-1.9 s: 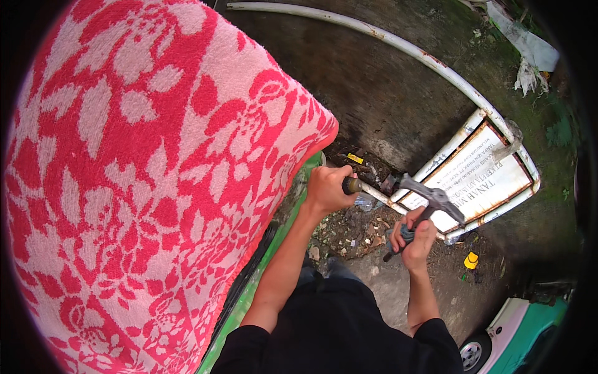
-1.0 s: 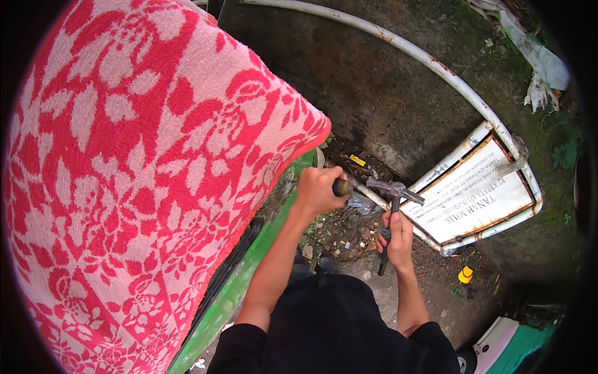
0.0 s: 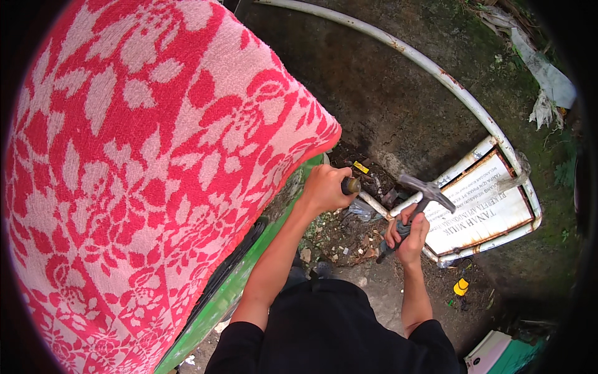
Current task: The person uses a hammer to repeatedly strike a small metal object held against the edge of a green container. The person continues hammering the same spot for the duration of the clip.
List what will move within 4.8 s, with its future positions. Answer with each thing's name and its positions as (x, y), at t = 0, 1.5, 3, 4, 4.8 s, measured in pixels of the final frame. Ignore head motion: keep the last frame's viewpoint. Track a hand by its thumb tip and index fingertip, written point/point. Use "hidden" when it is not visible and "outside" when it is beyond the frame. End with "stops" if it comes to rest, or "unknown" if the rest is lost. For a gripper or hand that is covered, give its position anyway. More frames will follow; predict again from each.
metal hammer with dark handle: (426, 199) (393, 213) (319, 284) (298, 280) (298, 289)
screwdriver with black and yellow handle: (348, 185) (337, 224) (295, 244) stops
left hand: (354, 191)/(346, 184) (345, 224)/(342, 218) (299, 244)/(301, 240) stops
right hand: (413, 212)/(396, 223) (392, 227)/(381, 241) (314, 290)/(318, 290) (302, 291)/(314, 284) (301, 295)/(314, 290)

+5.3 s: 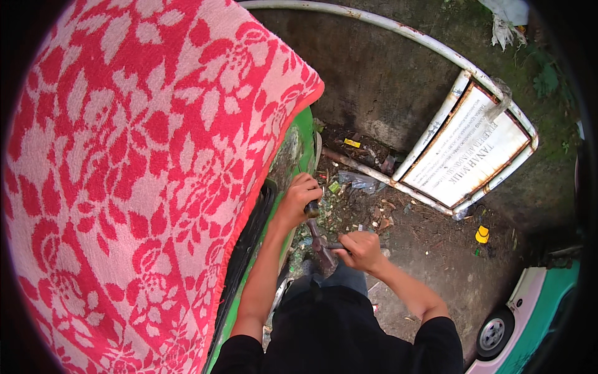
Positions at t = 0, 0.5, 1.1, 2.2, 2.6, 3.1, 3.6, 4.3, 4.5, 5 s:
metal hammer with dark handle: (324, 245) (332, 251) (349, 269) (345, 241) (350, 247) (344, 237) (355, 236) (347, 237) (342, 227) (348, 231)
screwdriver with black and yellow handle: (310, 207) (313, 210) (318, 206) (314, 204) (312, 201) (314, 198) (316, 200) (315, 199) (314, 197) (319, 194)
left hand: (313, 205)/(314, 197) (317, 212)/(317, 201) (321, 206)/(321, 197) (317, 207)/(319, 196) (317, 204)/(318, 193) (316, 199)/(317, 189) (318, 203)/(318, 192) (319, 200)/(318, 190) (319, 199)/(318, 190) (323, 196)/(322, 187)
right hand: (330, 252)/(343, 244) (339, 254)/(349, 247) (343, 255)/(356, 243) (350, 248)/(363, 241) (352, 247)/(364, 238) (351, 239)/(362, 228) (362, 240)/(367, 229) (358, 239)/(367, 226) (355, 237)/(365, 224) (359, 233)/(368, 221)

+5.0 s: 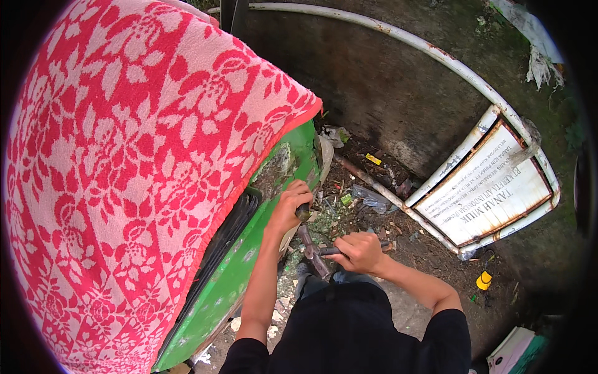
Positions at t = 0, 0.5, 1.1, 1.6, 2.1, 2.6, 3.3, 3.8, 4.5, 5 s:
metal hammer with dark handle: (318, 252) (317, 254) (309, 246) (315, 246) (338, 234) (344, 231) (303, 270) (304, 264) (298, 244) (291, 248)
screwdriver with black and yellow handle: (303, 210) (299, 215) (293, 212) (299, 209) (309, 201) (303, 204) (290, 206) (294, 205) (290, 202) (283, 200)
left hand: (307, 213)/(306, 204) (304, 216)/(301, 208) (301, 215)/(298, 206) (303, 213)/(303, 203) (313, 203)/(309, 191) (310, 199)/(305, 193) (303, 207)/(296, 200) (304, 204)/(300, 197) (302, 200)/(296, 194) (296, 200)/(289, 194)
right hand: (328, 257)/(341, 248) (325, 261)/(341, 253) (320, 259)/(334, 248) (324, 252)/(339, 246) (343, 244)/(350, 243) (349, 246)/(351, 246) (308, 265)/(323, 260) (310, 261)/(327, 252) (308, 252)/(326, 245) (298, 255)/(319, 250)

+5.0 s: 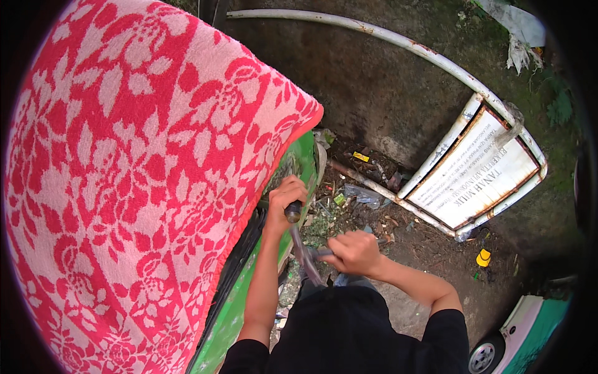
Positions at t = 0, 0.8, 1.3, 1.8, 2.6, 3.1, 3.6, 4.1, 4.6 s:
metal hammer with dark handle: (310, 255) (307, 265) (324, 260) (327, 241) (375, 237) (354, 243) (360, 230) (364, 229) (363, 223)
screwdriver with black and yellow handle: (293, 209) (292, 209) (303, 207) (306, 202) (314, 210) (314, 212) (315, 202) stops
left hand: (306, 207)/(299, 202) (303, 205)/(297, 201) (312, 205)/(307, 199) (317, 202)/(311, 195) (325, 206)/(318, 202) (324, 207)/(318, 203) (325, 205)/(324, 201) (326, 212)/(326, 210) (324, 208)/(323, 209)
right hand: (318, 261)/(338, 253) (315, 270)/(334, 259) (331, 263)/(348, 258) (332, 246)/(352, 244) (368, 247)/(371, 251) (358, 251)/(361, 251) (356, 242)/(361, 245) (358, 240)/(361, 243) (358, 236)/(357, 235)

